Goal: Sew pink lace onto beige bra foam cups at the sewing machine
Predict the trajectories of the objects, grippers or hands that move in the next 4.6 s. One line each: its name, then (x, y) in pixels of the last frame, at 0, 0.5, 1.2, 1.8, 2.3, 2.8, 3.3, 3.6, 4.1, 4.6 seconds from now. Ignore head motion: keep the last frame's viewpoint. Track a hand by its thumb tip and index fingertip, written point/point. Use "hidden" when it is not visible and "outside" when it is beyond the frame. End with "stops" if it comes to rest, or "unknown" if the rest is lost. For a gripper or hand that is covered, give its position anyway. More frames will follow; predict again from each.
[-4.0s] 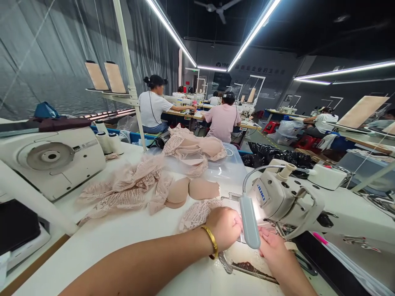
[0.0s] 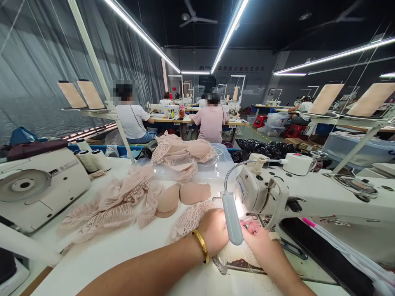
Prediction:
pink lace bra piece with beige foam cup: (194, 218) (194, 218) (194, 218) (194, 218) (207, 243) (202, 220) (206, 221) stops
left hand: (236, 227)/(228, 232) (238, 224)/(226, 231) (234, 226)/(227, 231) (238, 226)/(228, 232) (214, 224)/(211, 228) (221, 260)/(214, 251) (225, 264)/(214, 255) (227, 258)/(215, 254) (228, 259)/(217, 257) (226, 255)/(215, 254)

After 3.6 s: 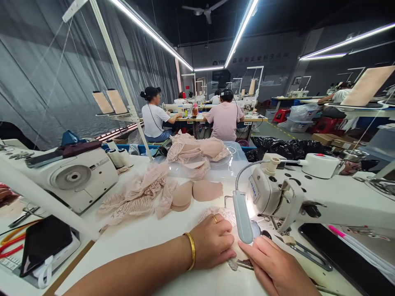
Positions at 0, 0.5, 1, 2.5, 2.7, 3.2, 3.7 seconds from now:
pink lace bra piece with beige foam cup: (217, 215) (219, 216) (218, 216) (231, 230) (232, 231) (232, 232) (234, 241)
left hand: (237, 254)/(225, 248) (238, 254)/(227, 252) (236, 251)/(225, 248) (248, 243)/(240, 236) (247, 242)/(240, 236) (245, 241)/(239, 236) (239, 230)/(235, 227)
right hand: (256, 257)/(240, 247) (257, 256)/(243, 252) (258, 256)/(239, 247) (262, 248)/(247, 232) (261, 247)/(247, 230) (267, 253)/(248, 238) (265, 246)/(251, 237)

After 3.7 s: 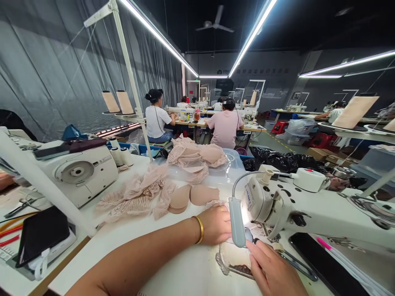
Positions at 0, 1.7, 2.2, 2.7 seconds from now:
pink lace bra piece with beige foam cup: (227, 247) outside outside (247, 293)
left hand: (233, 236)/(229, 232) (196, 284)/(209, 267) (212, 266)/(214, 264) outside

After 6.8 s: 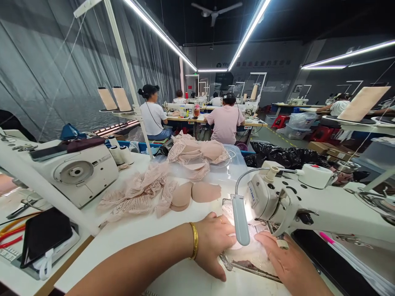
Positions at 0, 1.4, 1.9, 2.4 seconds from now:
left hand: (224, 276)/(229, 250) (227, 239)/(231, 239) stops

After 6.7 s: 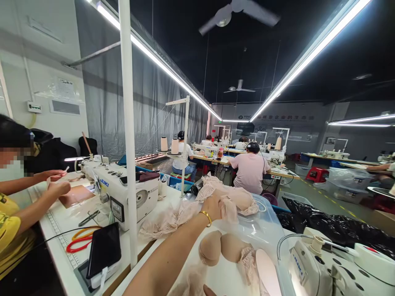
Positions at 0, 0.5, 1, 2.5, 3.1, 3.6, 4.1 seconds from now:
pink lace bra piece with beige foam cup: (258, 270) (250, 272) hidden (242, 281) (240, 280) stops

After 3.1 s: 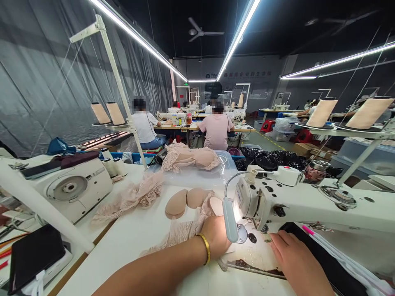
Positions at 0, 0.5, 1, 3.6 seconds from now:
pink lace bra piece with beige foam cup: (202, 220) (201, 221) (201, 221) (190, 290)
left hand: (233, 234)/(229, 239) (231, 238)/(229, 239) (231, 243)/(228, 243) (190, 285)/(189, 273)
right hand: (273, 241)/(270, 245) (247, 241)/(248, 245) (252, 238)/(252, 246) (191, 282)/(194, 272)

